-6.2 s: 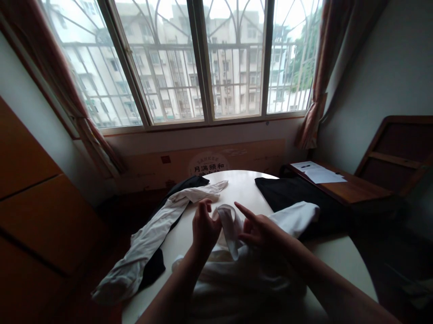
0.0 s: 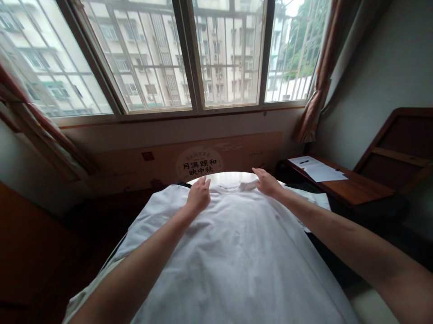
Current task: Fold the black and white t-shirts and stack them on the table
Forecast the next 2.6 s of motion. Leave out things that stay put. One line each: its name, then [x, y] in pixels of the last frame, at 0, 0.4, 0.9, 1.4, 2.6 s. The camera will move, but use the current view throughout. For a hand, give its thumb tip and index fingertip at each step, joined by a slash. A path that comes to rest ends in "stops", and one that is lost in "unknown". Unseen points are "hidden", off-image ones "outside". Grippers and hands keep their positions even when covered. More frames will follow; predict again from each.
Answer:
white t-shirt: [237, 252] [235, 249] [238, 245] [239, 242] outside
left hand: [207, 190]/[210, 180] [223, 197]/[215, 188] [233, 197]/[228, 187] [252, 197]/[247, 188] outside
right hand: [257, 183]/[250, 171] [240, 198]/[242, 191] [247, 181]/[246, 179] [245, 180]/[248, 179] outside

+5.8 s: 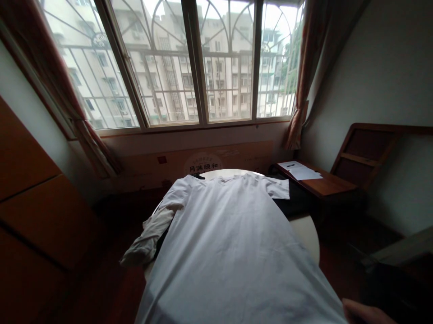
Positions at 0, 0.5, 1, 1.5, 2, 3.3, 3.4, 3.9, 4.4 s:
white t-shirt: hidden [227, 225] [225, 216] [224, 215] [227, 214] stops

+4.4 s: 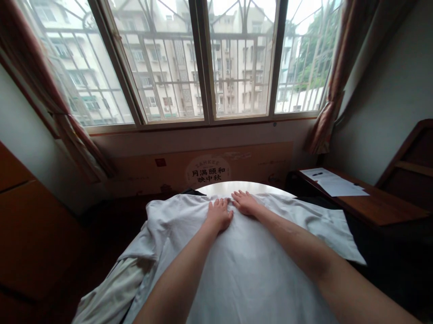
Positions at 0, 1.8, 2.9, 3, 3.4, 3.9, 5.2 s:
white t-shirt: [240, 261] [225, 259] [224, 260] [222, 259] [224, 257] [226, 254] [237, 275]
left hand: [232, 209]/[228, 199] [350, 263]/[339, 252] [301, 207]/[294, 202] [298, 209]/[286, 198] [285, 197]/[279, 191] [266, 197]/[264, 194] [261, 188]/[281, 196]
right hand: [232, 202]/[231, 194] [329, 211]/[336, 213] [327, 207]/[328, 207] [328, 203]/[326, 202] [325, 209]/[324, 211] [332, 205]/[327, 204] [300, 204]/[293, 185]

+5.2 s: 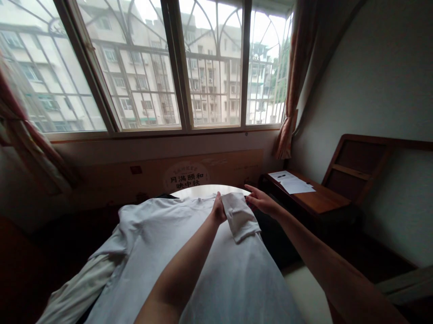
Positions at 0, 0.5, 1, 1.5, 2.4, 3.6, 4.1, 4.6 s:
white t-shirt: [196, 259] [197, 261] [202, 261] [198, 261] [195, 254] [201, 278] [201, 278] [198, 267]
left hand: [220, 191]/[237, 196] [227, 206]/[221, 200] [227, 209]/[226, 200] [240, 236]/[240, 236] [246, 204]/[244, 197] [176, 231]/[179, 218] [100, 242]/[96, 258] [126, 220]/[127, 224]
right hand: [244, 200]/[244, 187] [252, 234]/[251, 214] [256, 231]/[254, 216] [256, 232]/[252, 218] [261, 236]/[255, 240] [254, 249]/[246, 234] [183, 244]/[180, 236] [157, 221]/[158, 214]

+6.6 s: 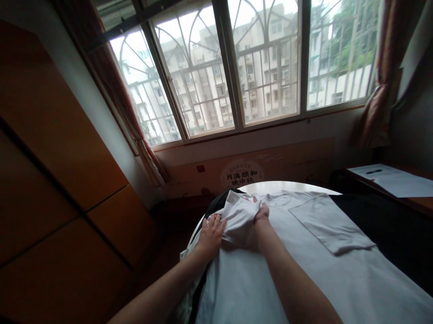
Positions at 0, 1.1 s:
left hand: [220, 233]/[226, 221] [232, 193]/[232, 194]
right hand: [263, 194]/[254, 192] [278, 200]/[279, 197]

